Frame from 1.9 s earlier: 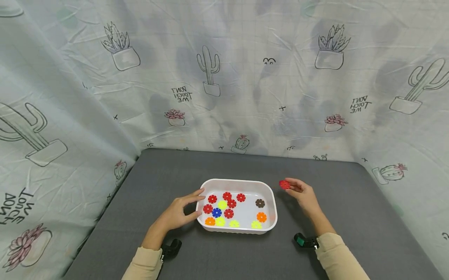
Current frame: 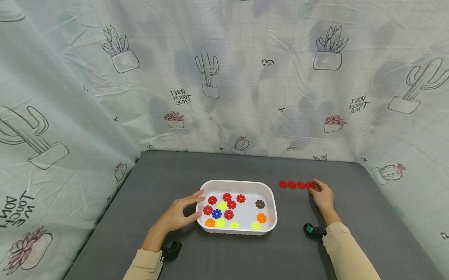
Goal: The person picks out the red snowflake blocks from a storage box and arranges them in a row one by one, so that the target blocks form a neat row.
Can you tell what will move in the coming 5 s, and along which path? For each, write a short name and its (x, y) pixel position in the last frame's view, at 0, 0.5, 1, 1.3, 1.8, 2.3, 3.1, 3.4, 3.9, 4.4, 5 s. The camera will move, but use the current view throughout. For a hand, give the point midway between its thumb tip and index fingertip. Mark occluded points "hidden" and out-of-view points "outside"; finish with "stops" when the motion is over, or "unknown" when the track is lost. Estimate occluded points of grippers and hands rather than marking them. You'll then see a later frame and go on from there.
right hand: (312, 185) (311, 182) (289, 180) (275, 181) (250, 184) (238, 191) (238, 199) (237, 201) (237, 203) (236, 205) (235, 207)

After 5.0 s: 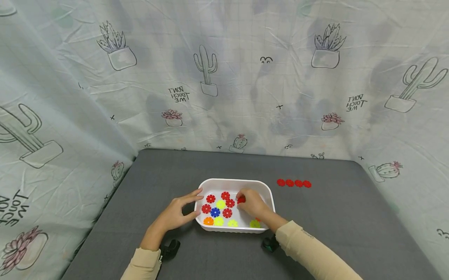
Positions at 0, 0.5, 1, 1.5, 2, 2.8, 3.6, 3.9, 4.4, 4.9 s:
red snowflake block: (241, 199) (240, 196) (250, 189) (270, 183) (301, 179) (318, 183) (317, 183) (317, 183) (316, 183) hidden
right hand: (234, 204) (237, 197) (247, 189) (268, 184) (299, 179) (319, 182) (317, 183) (317, 183) (319, 182) (302, 181)

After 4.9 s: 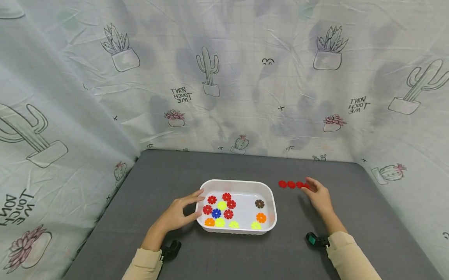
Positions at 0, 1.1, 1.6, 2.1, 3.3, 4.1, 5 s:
red snowflake block: (228, 214) (228, 214) (228, 214) (228, 214) (228, 214) (227, 212) (233, 197)
right hand: (304, 183) (241, 193) (222, 201) (224, 211) (222, 218) (223, 215) (232, 198)

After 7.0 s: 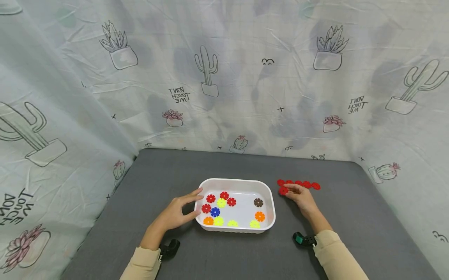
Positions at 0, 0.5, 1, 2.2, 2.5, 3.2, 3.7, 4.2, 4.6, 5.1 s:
right hand: (284, 190) (284, 192) (285, 189) (255, 184) (240, 188) (228, 194) (227, 201) stops

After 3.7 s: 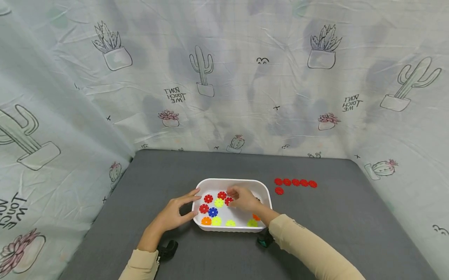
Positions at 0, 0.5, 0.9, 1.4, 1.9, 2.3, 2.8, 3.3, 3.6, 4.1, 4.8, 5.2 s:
red snowflake block: (229, 201) (229, 201) (230, 200) (229, 201) (232, 193) (237, 187) (253, 184) (270, 183) (283, 183) (291, 185) (290, 189) (289, 189)
right hand: (225, 200) (225, 202) (224, 204) (223, 203) (228, 195) (234, 188) (251, 184) (270, 183) (283, 182) (290, 186) stops

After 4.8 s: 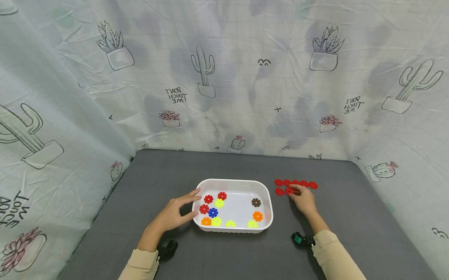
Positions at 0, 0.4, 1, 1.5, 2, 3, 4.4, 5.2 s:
right hand: (289, 191) (290, 189) (279, 181) (251, 181) (227, 187) (221, 198) (218, 198) (218, 201)

